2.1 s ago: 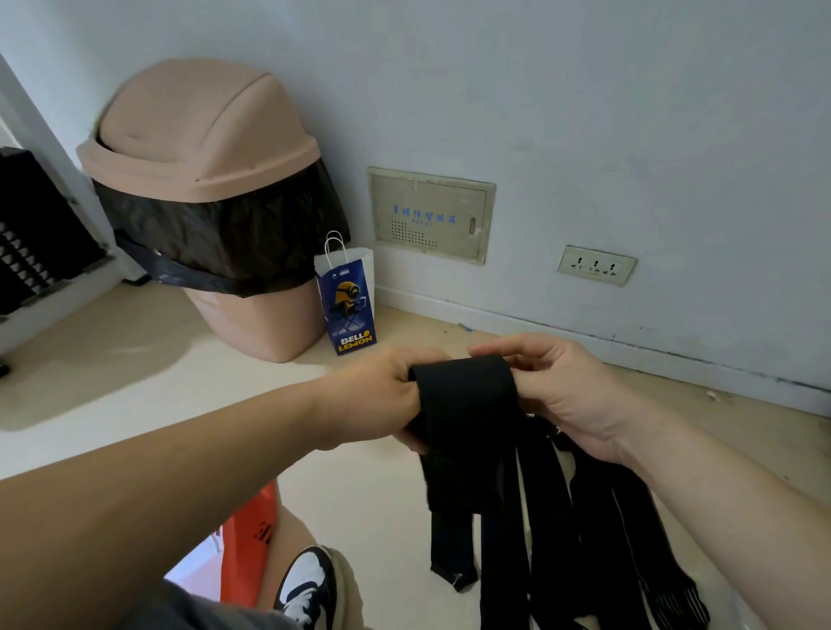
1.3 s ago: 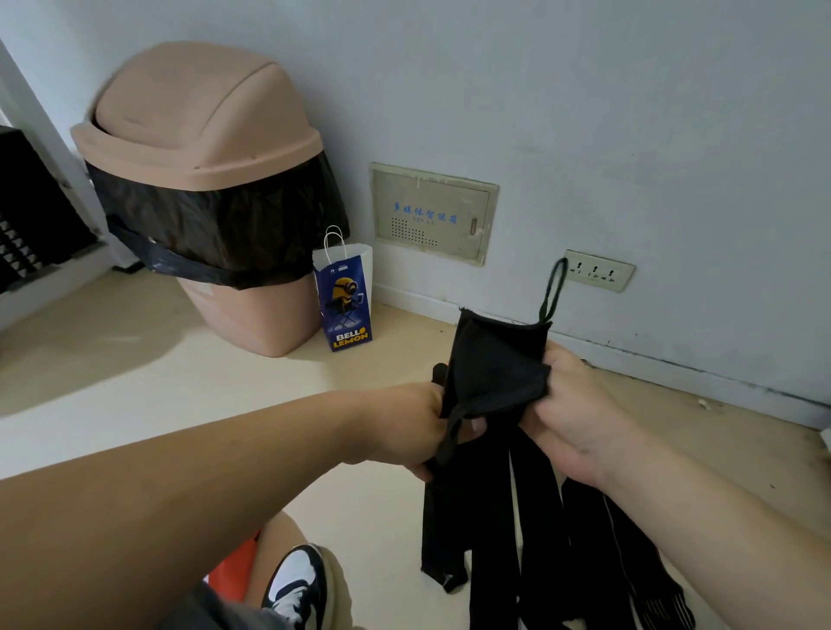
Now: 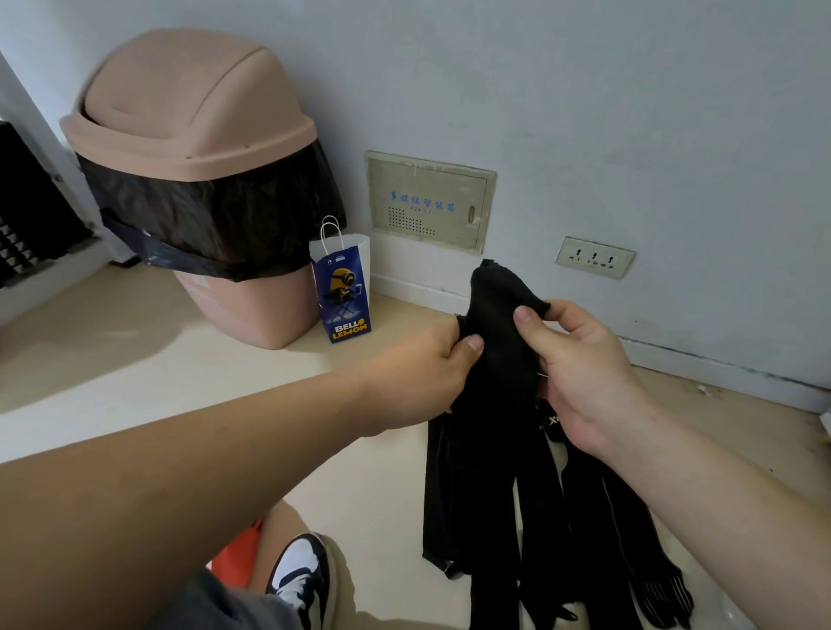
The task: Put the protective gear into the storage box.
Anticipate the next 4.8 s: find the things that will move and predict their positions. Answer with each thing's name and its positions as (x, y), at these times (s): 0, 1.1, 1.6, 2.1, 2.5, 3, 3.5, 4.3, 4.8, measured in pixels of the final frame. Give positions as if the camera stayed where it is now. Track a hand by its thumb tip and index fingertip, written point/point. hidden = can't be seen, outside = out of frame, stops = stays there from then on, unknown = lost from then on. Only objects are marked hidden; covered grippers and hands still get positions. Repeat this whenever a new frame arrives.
black wrist wrap: (496, 377) (474, 393) (466, 396) (473, 400) (455, 404) (481, 357) (469, 399) (472, 411) (461, 400)
left hand: (479, 336)/(487, 351) (459, 340)/(474, 357) (439, 328)/(474, 314) (483, 323)/(472, 317) (472, 314)/(483, 343) (467, 312)/(474, 338) (474, 323)/(479, 344) (485, 316)/(488, 346) (460, 333)/(478, 327)
right hand: (515, 307)/(514, 312) (504, 334)/(502, 313) (488, 332)/(466, 327) (488, 341)/(491, 318) (464, 356)/(469, 319) (433, 384)/(479, 300) (494, 344)/(496, 304) (498, 345)/(480, 345) (489, 338)/(483, 322)

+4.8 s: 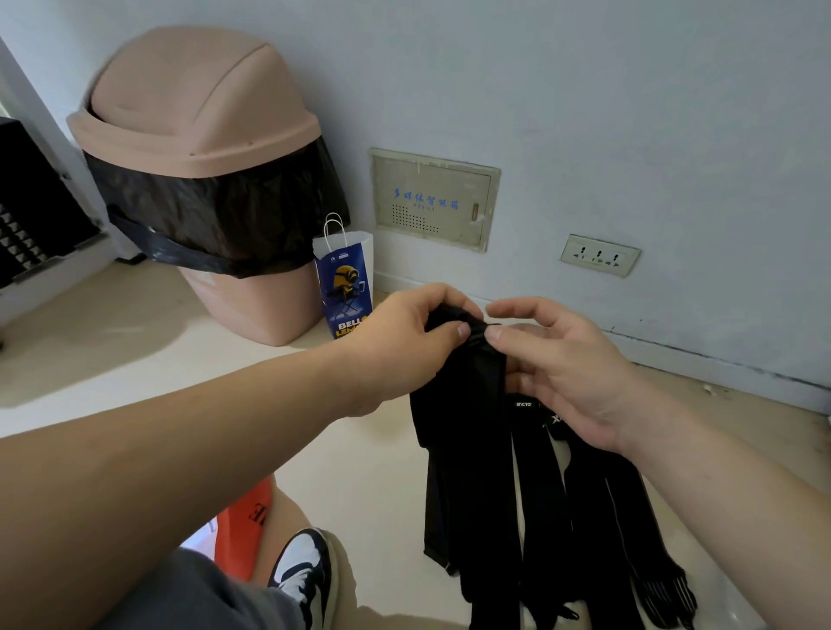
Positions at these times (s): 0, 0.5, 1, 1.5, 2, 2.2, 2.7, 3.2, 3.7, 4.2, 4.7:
black wrist wrap: (461, 396) (456, 400) (460, 399) (447, 401) (476, 384) (470, 391) (478, 381) (490, 387) (483, 370) (479, 373) (483, 382)
left hand: (461, 329)/(479, 323) (462, 305)/(484, 320) (466, 338)/(490, 335) (465, 332)/(494, 308) (482, 342)/(485, 310) (481, 328)/(495, 341) (482, 334)/(507, 302) (493, 361)/(487, 321) (461, 347)/(483, 328) (455, 345)/(480, 332) (478, 326)/(489, 332)
right hand: (489, 334)/(484, 318) (482, 343)/(482, 335) (486, 344)/(482, 336) (499, 312)/(464, 331) (491, 326)/(479, 318) (490, 337)/(488, 318) (510, 292)/(464, 330) (502, 313)/(496, 316) (494, 317)/(491, 304) (489, 318)/(479, 311) (482, 327)/(475, 309)

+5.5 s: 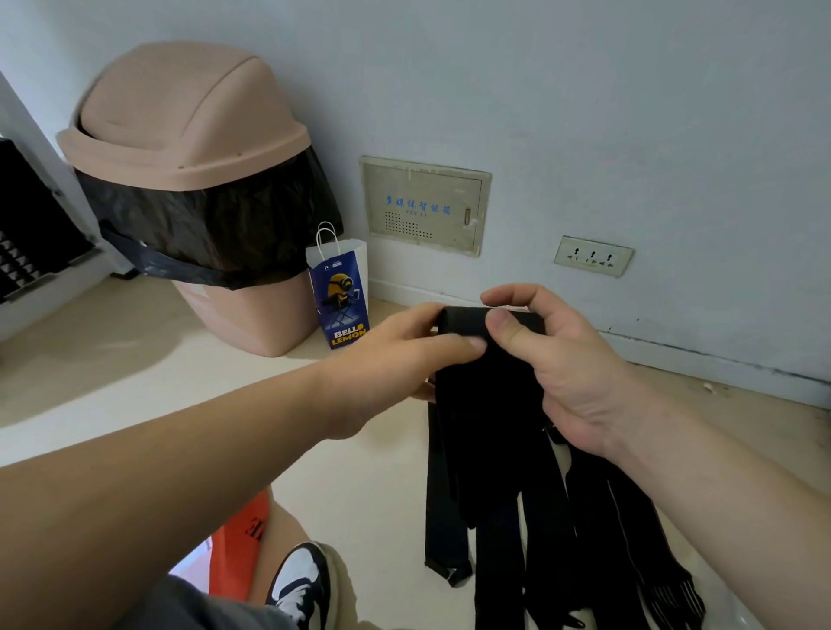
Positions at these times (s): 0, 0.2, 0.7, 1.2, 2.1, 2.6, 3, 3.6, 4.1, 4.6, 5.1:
black wrist wrap: (487, 390) (492, 391) (497, 387) (463, 387) (479, 380) (496, 374) (468, 379) (465, 369) (470, 358) (477, 364) (474, 351)
left hand: (484, 345)/(487, 325) (487, 313)/(488, 332) (488, 312)/(481, 330) (468, 327)/(477, 293) (484, 317)/(476, 316) (498, 325)/(485, 308) (481, 337)/(473, 296) (472, 297)/(469, 308) (472, 301)/(462, 301) (486, 313)/(469, 295) (469, 366)/(470, 287)
right hand: (484, 316)/(483, 303) (484, 332)/(485, 293) (500, 314)/(481, 272) (506, 282)/(444, 316) (493, 299)/(468, 300) (509, 275)/(475, 296) (497, 279)/(445, 316) (482, 311)/(460, 314) (483, 296)/(443, 315) (502, 272)/(440, 317) (483, 302)/(457, 312)

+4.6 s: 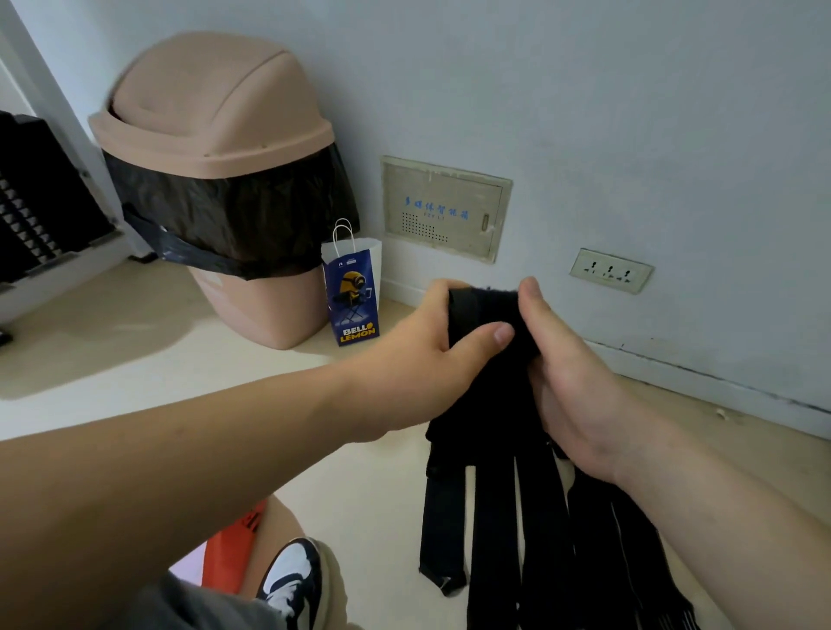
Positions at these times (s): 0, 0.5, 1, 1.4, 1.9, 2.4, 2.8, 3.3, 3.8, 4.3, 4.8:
black wrist wrap: (491, 370) (489, 358) (472, 364) (483, 349) (495, 333) (499, 314) (497, 339) (509, 336) (488, 339) (508, 366) (479, 425)
left hand: (504, 319)/(488, 300) (483, 372)/(489, 292) (488, 315)/(478, 319) (493, 368)/(497, 299) (493, 368)/(488, 376) (469, 326)/(474, 334) (463, 319)/(470, 341) (472, 342)/(489, 363) (526, 393)/(493, 334) (532, 402)/(514, 397) (492, 449)/(467, 430)
right hand: (524, 278)/(457, 321) (502, 308)/(473, 316) (478, 358)/(479, 306) (501, 315)/(466, 332) (514, 305)/(507, 309) (504, 310)/(516, 313) (481, 339)/(503, 331) (481, 334)/(491, 323) (491, 336)/(512, 336) (484, 362)/(495, 390) (452, 409)/(456, 417)

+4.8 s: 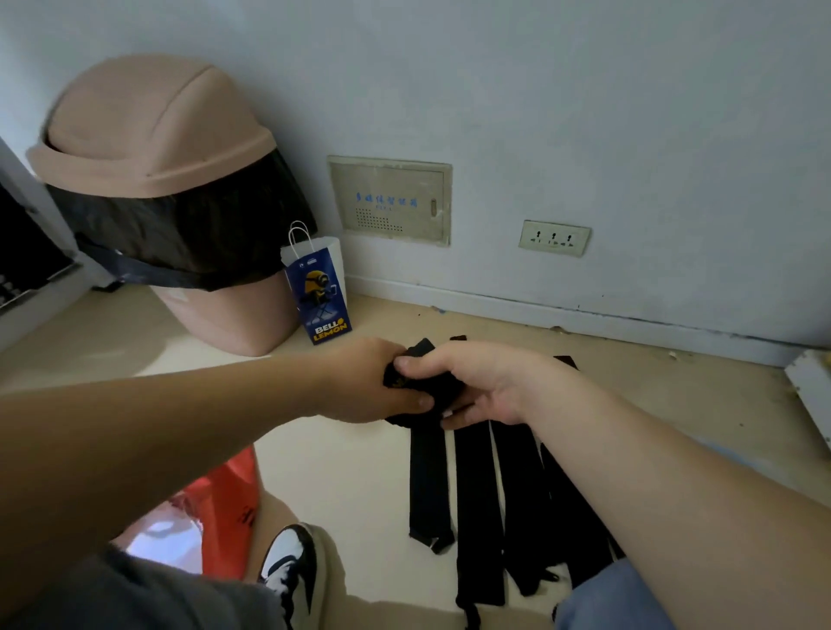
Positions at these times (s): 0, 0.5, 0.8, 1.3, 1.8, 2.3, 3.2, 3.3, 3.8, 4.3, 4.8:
black wrist wrap: (422, 383) (406, 435) (378, 465) (362, 452) (344, 466) stops
black wrist wrap with yellow lettering: (428, 461) (428, 461) (428, 461) (428, 461) (428, 461) (415, 412) (384, 358) (373, 341) (368, 304) (383, 261) (402, 265)
left hand: (432, 400)/(411, 389) (414, 455)/(400, 445) (380, 485)/(365, 481) (349, 466)/(348, 446) (396, 463)/(399, 452) (423, 493)/(404, 492) (417, 349)/(418, 361) (409, 315)/(415, 335) (401, 322)/(434, 298) (413, 264)/(422, 265) (417, 264)/(427, 282)
right hand: (393, 371)/(403, 380) (401, 415)/(417, 419) (381, 441)/(400, 451) (407, 469)/(420, 479) (417, 474)/(427, 479) (447, 495)/(458, 503) (428, 363)/(421, 367) (427, 333)/(417, 339) (450, 285)/(422, 306) (459, 255)/(434, 251) (456, 253)/(435, 250)

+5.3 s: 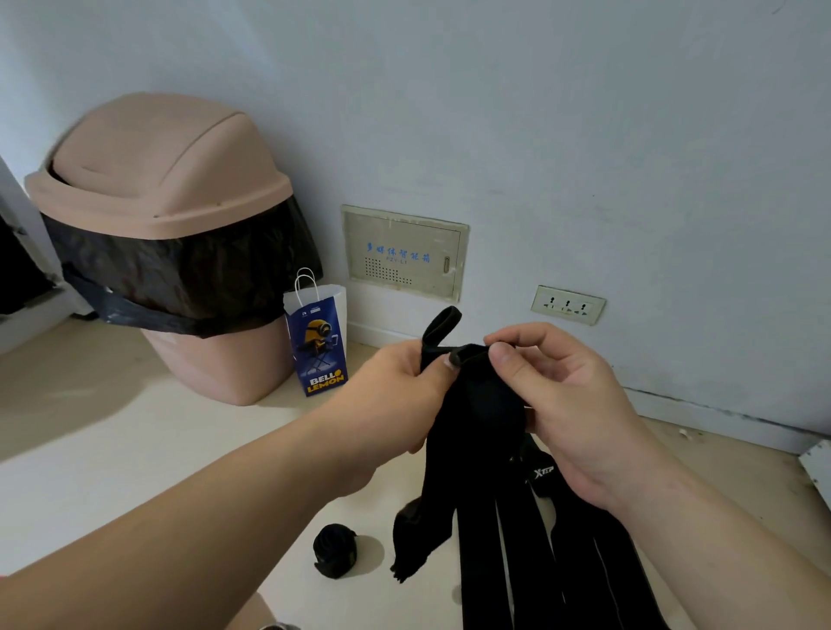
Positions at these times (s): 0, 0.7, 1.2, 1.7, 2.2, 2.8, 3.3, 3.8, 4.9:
black wrist wrap with yellow lettering: (465, 429) (463, 455) (476, 460) (445, 465) (475, 461) (439, 460) (470, 442) (457, 451) (478, 418)
left hand: (454, 352)/(467, 378) (462, 370)/(496, 359) (467, 369)/(477, 351) (468, 378)/(475, 344) (459, 353)/(476, 394) (473, 374)/(485, 352) (469, 346)/(483, 376) (476, 357)/(480, 346) (473, 338)/(476, 350)
right hand: (491, 351)/(485, 347) (483, 362)/(474, 361) (480, 369)/(483, 362) (480, 374)/(460, 363) (479, 371)/(455, 363) (490, 354)/(467, 363) (492, 369)/(477, 351) (491, 344)/(485, 357) (486, 373)/(477, 333)

